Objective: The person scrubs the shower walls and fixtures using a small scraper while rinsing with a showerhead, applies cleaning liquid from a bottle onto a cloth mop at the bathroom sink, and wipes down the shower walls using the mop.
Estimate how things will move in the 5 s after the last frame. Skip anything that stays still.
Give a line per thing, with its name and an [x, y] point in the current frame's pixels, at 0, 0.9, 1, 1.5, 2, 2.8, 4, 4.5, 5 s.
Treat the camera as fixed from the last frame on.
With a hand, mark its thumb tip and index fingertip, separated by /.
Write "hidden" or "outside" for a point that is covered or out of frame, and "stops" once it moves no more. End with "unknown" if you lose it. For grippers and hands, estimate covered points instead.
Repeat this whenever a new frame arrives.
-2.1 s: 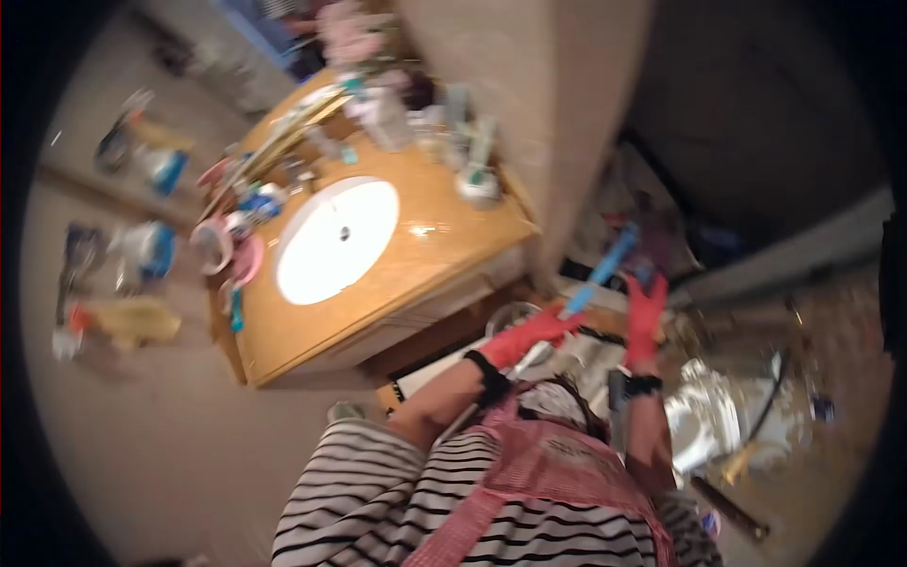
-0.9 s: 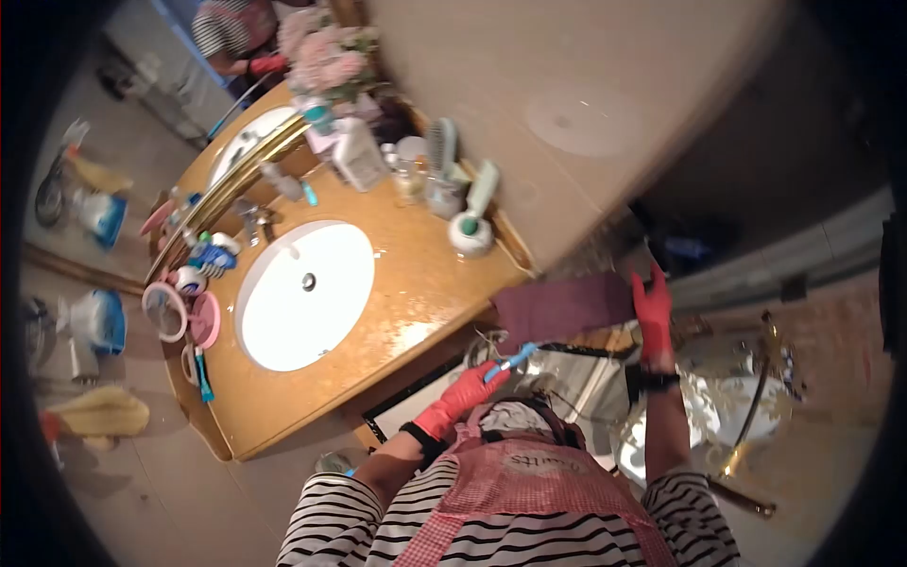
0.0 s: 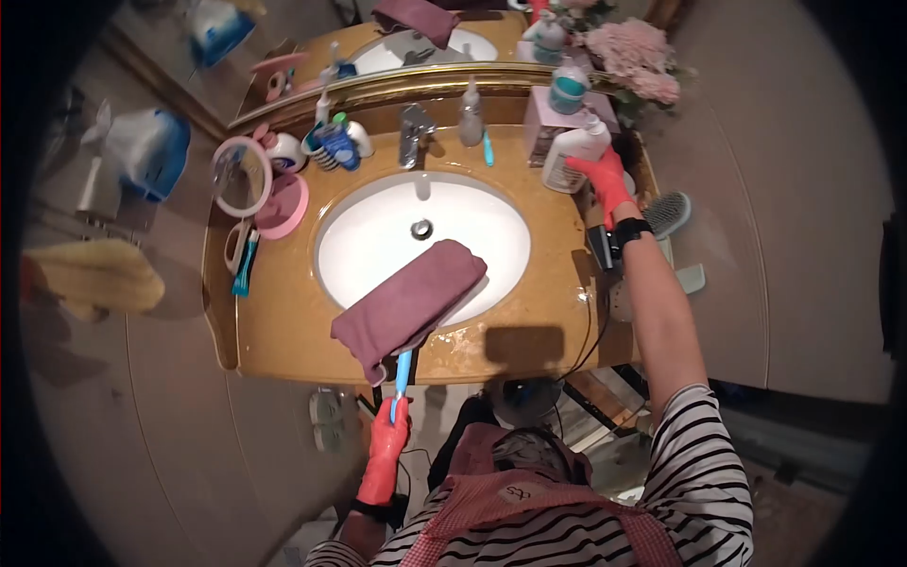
blue-handled mop with purple cloth: [408, 309] [388, 328] [385, 328] [387, 327] [386, 325] [391, 324] [392, 310] [418, 326] [607, 420]
white cleaning liquid bottle: [571, 157] [399, 265] [392, 268] [404, 254] [413, 284] [437, 273] [571, 209] [565, 194] [565, 194]
left hand: [404, 398]/[409, 401] [410, 387]/[405, 390] [409, 387]/[404, 388] [408, 388]/[405, 388] [408, 388]/[405, 389] [409, 387]/[404, 388] [410, 391]/[411, 390] [425, 421]/[422, 417] [552, 482]/[550, 472]
right hand: [569, 159]/[587, 137] [396, 265]/[392, 263] [389, 269]/[384, 267] [392, 254]/[391, 250] [408, 276]/[402, 276] [430, 263]/[418, 262] [565, 210]/[583, 191] [578, 232]/[602, 216] [630, 456]/[630, 450]

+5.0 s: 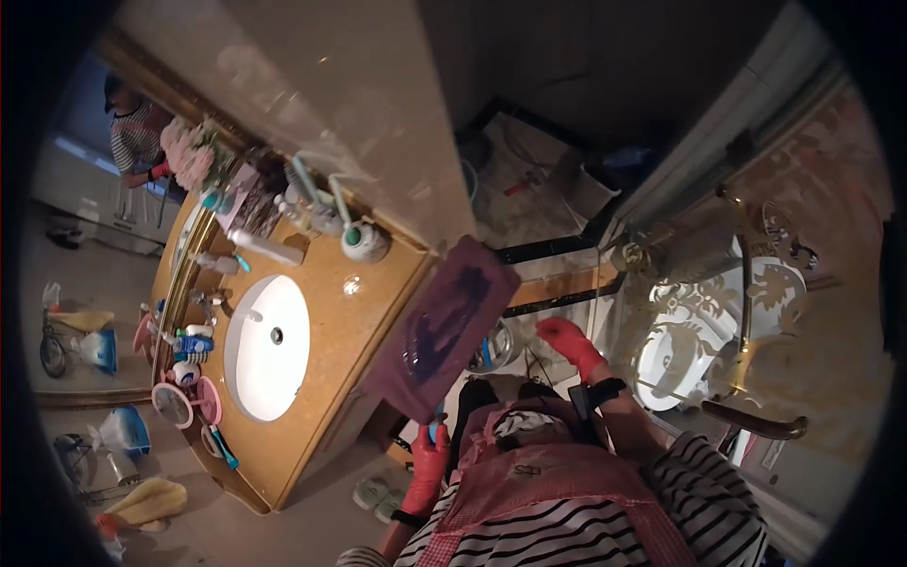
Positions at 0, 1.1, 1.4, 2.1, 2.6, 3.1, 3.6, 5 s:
blue-handled mop with purple cloth: [442, 333] [615, 52] [577, 11] hidden outside hidden outside hidden
left hand: [442, 422]/[438, 414] [549, 243]/[530, 225] [550, 186]/[531, 171] outside outside outside outside outside
right hand: [535, 329]/[533, 323] [595, 69]/[591, 67] [564, 5]/[564, 7] outside outside unknown

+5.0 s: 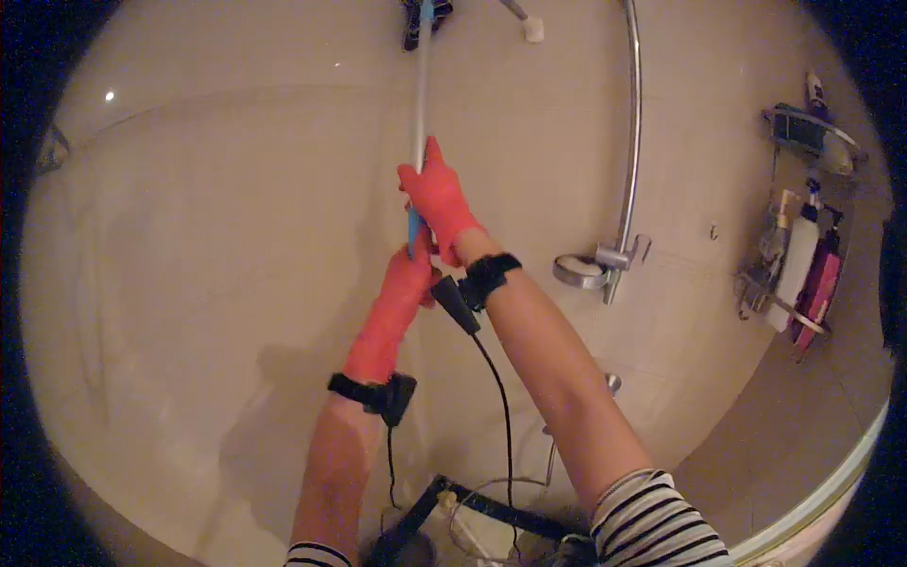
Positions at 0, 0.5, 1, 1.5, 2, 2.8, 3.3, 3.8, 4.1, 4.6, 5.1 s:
blue-handled mop with purple cloth: [422, 78] [460, 401] [412, 97] outside [450, 92] [600, 39] [595, 39] outside [698, 22] [732, 13] [697, 139]
left hand: [424, 237]/[435, 258] [429, 529]/[417, 520] [394, 370]/[362, 329] [371, 221]/[359, 169] [359, 349]/[345, 310] [538, 351]/[516, 296] [522, 322]/[505, 270] [598, 263]/[589, 193] [655, 355]/[638, 299] [726, 297]/[712, 221] [654, 459]/[640, 421]
right hand: [403, 181]/[433, 143] [411, 519]/[410, 523] [417, 390]/[426, 354] [530, 472]/[522, 458] [531, 483]/[521, 467] [514, 479]/[509, 458] [569, 504]/[562, 482] [609, 424]/[605, 405] [687, 263]/[707, 228] [726, 162]/[727, 145] [673, 316]/[709, 278]

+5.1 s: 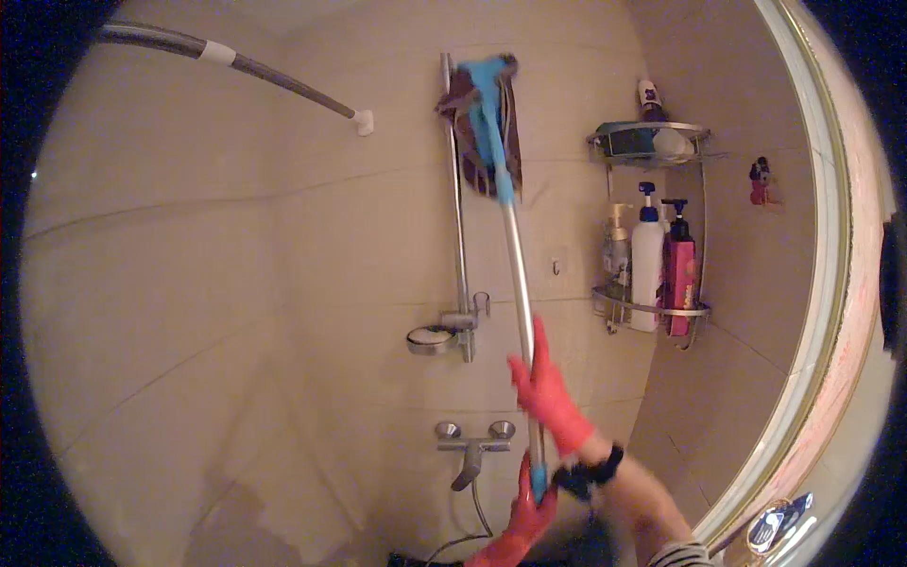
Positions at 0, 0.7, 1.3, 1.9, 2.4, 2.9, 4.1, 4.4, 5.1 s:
blue-handled mop with purple cloth: [506, 191] [611, 65] [579, 131] [576, 78] [536, 160] [524, 239] [519, 431] [500, 393] [529, 444]
left hand: [553, 484]/[524, 455] [555, 303]/[542, 249] [405, 372]/[405, 316] [417, 304]/[413, 241] [494, 450]/[477, 420] [500, 520]/[487, 502] outside outside outside
right hand: [513, 357]/[540, 314] [566, 143]/[594, 135] [476, 220]/[516, 214] [485, 144]/[493, 147] [507, 228]/[537, 216] [502, 296]/[523, 282] [493, 484]/[519, 465] [483, 449]/[512, 424] [496, 500]/[523, 481]

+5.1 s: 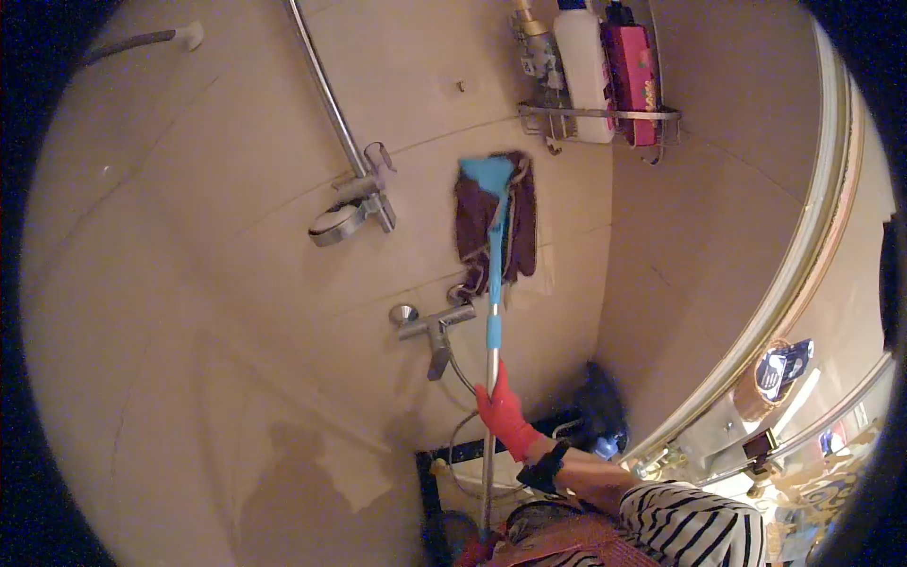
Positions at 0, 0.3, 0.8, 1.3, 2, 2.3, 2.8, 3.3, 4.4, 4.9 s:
blue-handled mop with purple cloth: [495, 305] [497, 274] [488, 277] [570, 312] [465, 326] [467, 317] [396, 353] [438, 284] [588, 378] [595, 431]
left hand: [499, 530]/[499, 531] [500, 517]/[500, 520] [505, 530]/[500, 533] [507, 526]/[502, 528] [462, 559]/[455, 555] [424, 557]/[413, 553] [440, 557]/[435, 553] [485, 534]/[490, 530] [477, 551]/[467, 539] outside/[472, 559]
right hand: [477, 384]/[500, 353] [483, 352]/[510, 319] [477, 364]/[508, 326] [540, 372]/[559, 354] [440, 399]/[454, 369] [423, 388]/[427, 363] [393, 427]/[388, 411] [419, 359]/[427, 332] [537, 432]/[547, 429] [559, 456]/[557, 466]

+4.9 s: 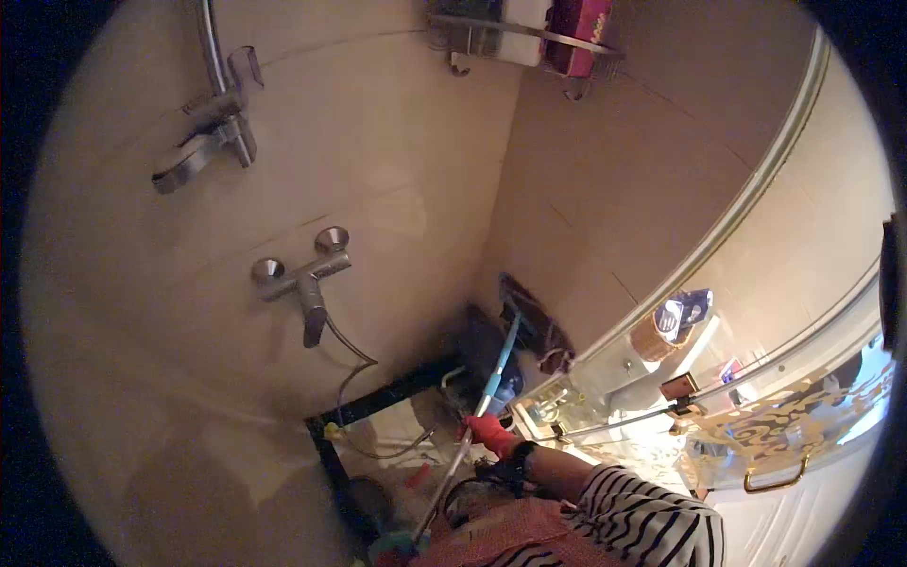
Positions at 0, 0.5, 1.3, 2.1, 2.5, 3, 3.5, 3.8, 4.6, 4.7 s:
blue-handled mop with purple cloth: [495, 380] [502, 266] [483, 324] [598, 260] [645, 114] [705, 56] outside hidden hidden hidden
left hand: [417, 542]/[403, 532] [406, 503]/[390, 495] [393, 524]/[380, 514] [427, 445]/[418, 424] [475, 435]/[472, 407] unknown
right hand: [462, 411]/[462, 422] [458, 321]/[460, 325] [451, 359]/[444, 362] [517, 388]/[505, 384] [585, 217]/[583, 190] unknown

